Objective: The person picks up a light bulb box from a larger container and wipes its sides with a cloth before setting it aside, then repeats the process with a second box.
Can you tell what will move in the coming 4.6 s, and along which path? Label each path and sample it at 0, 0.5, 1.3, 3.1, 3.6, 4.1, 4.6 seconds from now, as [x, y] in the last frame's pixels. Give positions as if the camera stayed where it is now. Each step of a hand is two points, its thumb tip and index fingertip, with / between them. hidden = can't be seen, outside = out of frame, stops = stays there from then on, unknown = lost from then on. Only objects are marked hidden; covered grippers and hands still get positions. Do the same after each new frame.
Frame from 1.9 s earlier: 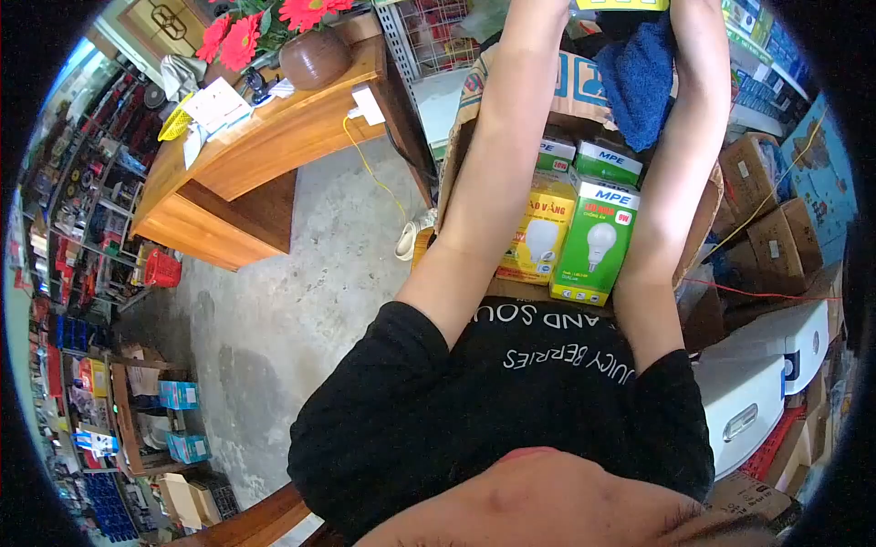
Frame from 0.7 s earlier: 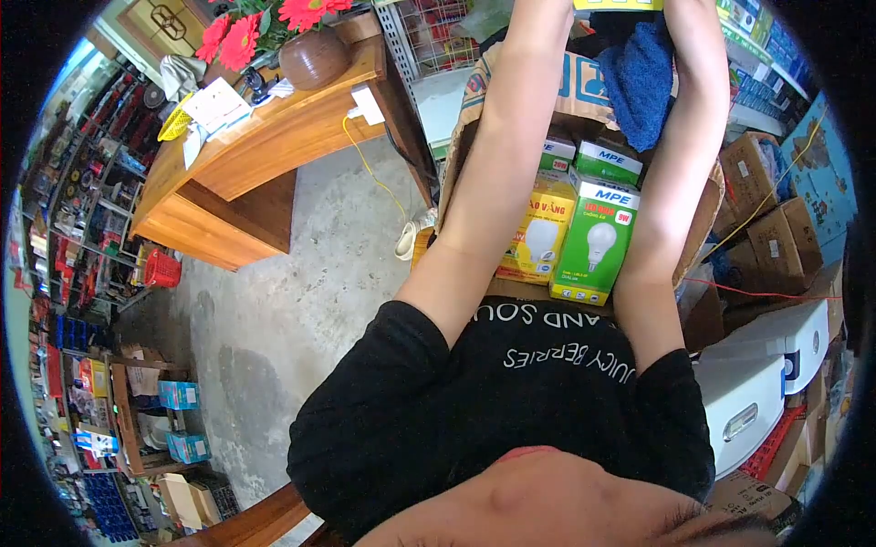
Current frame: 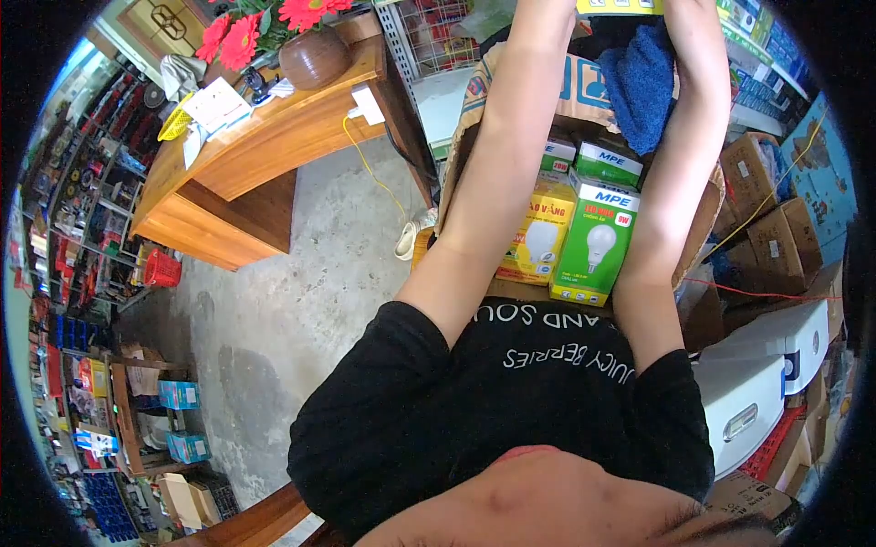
small green MPE light bulb box: [620, 5] [620, 5] hidden [602, 8] [640, 21] [631, 15] [608, 14]
blue cloth: [639, 83] [639, 83] hidden hidden hidden [692, 86] [655, 82]

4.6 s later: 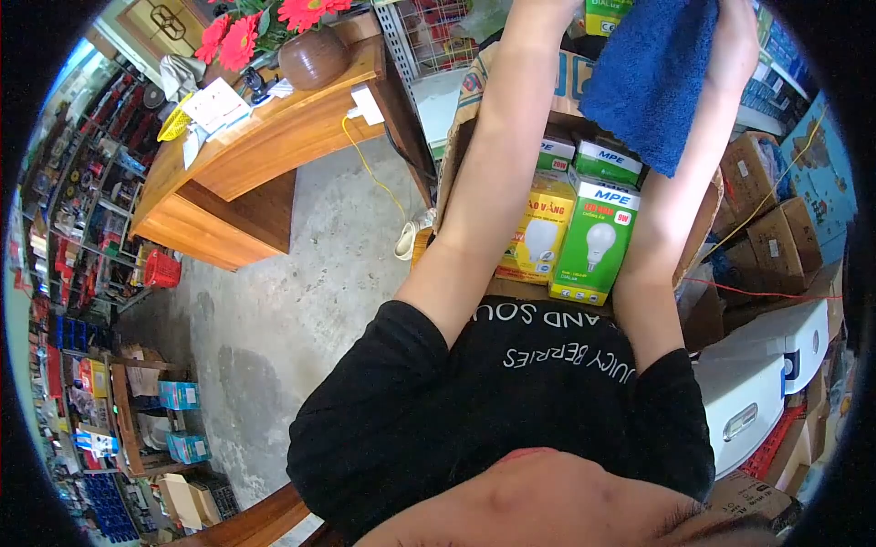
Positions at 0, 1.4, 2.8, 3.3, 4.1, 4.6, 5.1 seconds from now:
small green MPE light bulb box: [606, 12] hidden [612, 15] [587, 7] [603, 16] [615, 18] [604, 16]
blue cloth: [653, 79] hidden [655, 83] [631, 84] [654, 84] [661, 88] [648, 84]

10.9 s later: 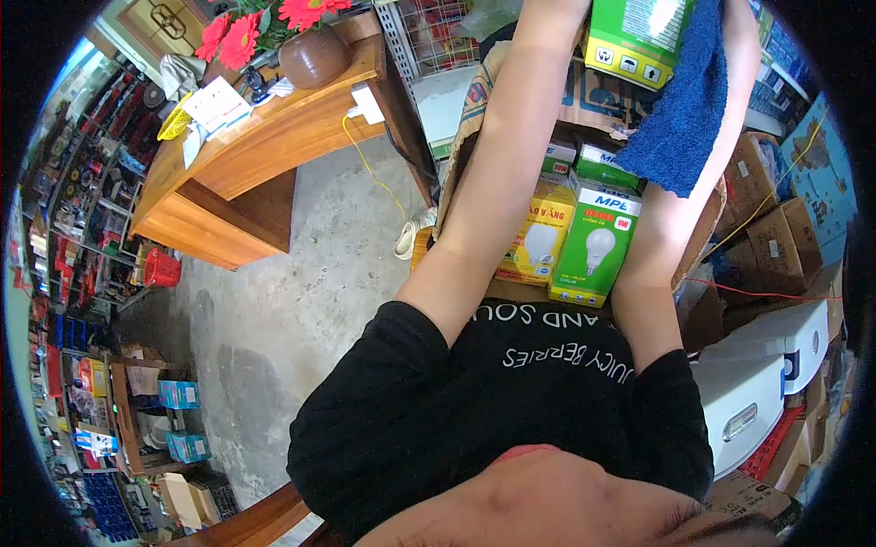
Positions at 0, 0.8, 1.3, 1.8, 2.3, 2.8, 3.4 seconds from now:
small green MPE light bulb box: hidden hidden [600, 12] [639, 21] [607, 15] [642, 26] [597, 16]
blue cloth: [684, 109] [674, 107] [645, 97] [680, 106] [654, 92] [683, 106] [644, 93]

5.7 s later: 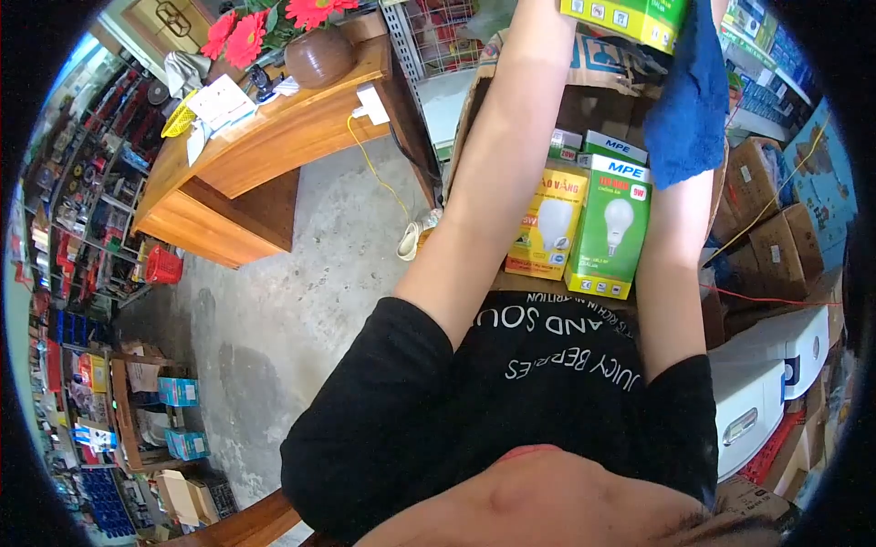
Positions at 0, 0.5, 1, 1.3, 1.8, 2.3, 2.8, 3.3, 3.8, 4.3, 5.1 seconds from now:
small green MPE light bulb box: hidden hidden hidden [750, 261] [668, 199] [608, 144] [590, 108] stops
large green MPE light bulb box: hidden hidden hidden hidden hidden hidden hidden outside outside [642, 10] [593, 252]
blue cloth: hidden hidden hidden hidden [740, 147] [738, 148] [743, 149] [740, 131] [733, 124] [726, 125] [673, 156]

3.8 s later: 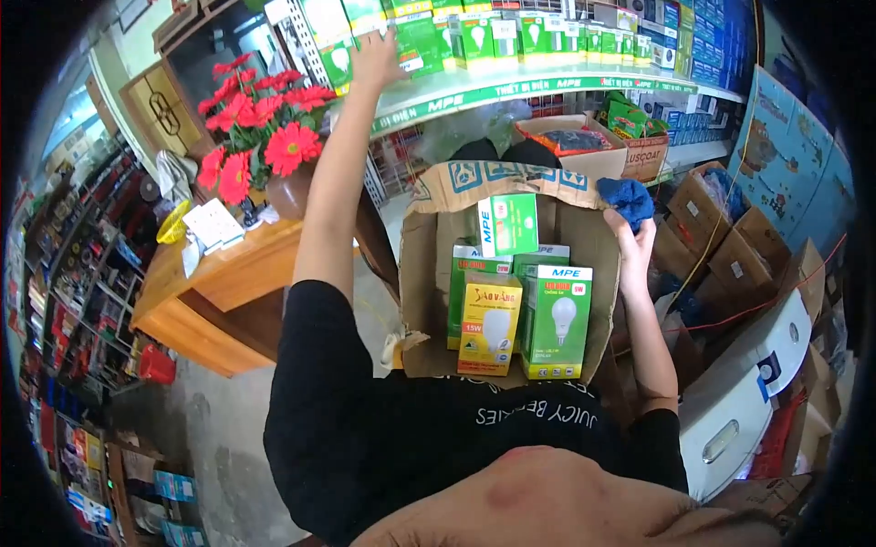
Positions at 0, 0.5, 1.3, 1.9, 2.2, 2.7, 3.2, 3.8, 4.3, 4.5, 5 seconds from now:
large green MPE light bulb box: [413, 46] [470, 204] [508, 348] [505, 318] [491, 285] [496, 301] [505, 286] [490, 279] stops
blue cloth: [626, 200] [620, 203] [562, 257] [556, 245] [555, 248] [511, 329] [490, 331] [494, 338] [484, 351] [514, 308] [497, 342]
left hand: [409, 70]/[390, 30] [369, 139]/[368, 61] [509, 295]/[504, 256] [509, 404]/[513, 334] [496, 380]/[475, 313] [433, 347]/[432, 290] [497, 376]/[431, 291] [472, 353]/[419, 289] [478, 349]/[423, 287] [483, 348]/[429, 286] [485, 346]/[420, 300]
right hand: [608, 212]/[614, 192] [607, 215]/[609, 203] [555, 298]/[546, 277] [544, 268]/[533, 250] [537, 273]/[525, 249] [505, 360]/[480, 316] [486, 357]/[449, 336] [504, 357]/[464, 344] [488, 373]/[455, 356] [510, 337]/[482, 313] [487, 366]/[455, 344]

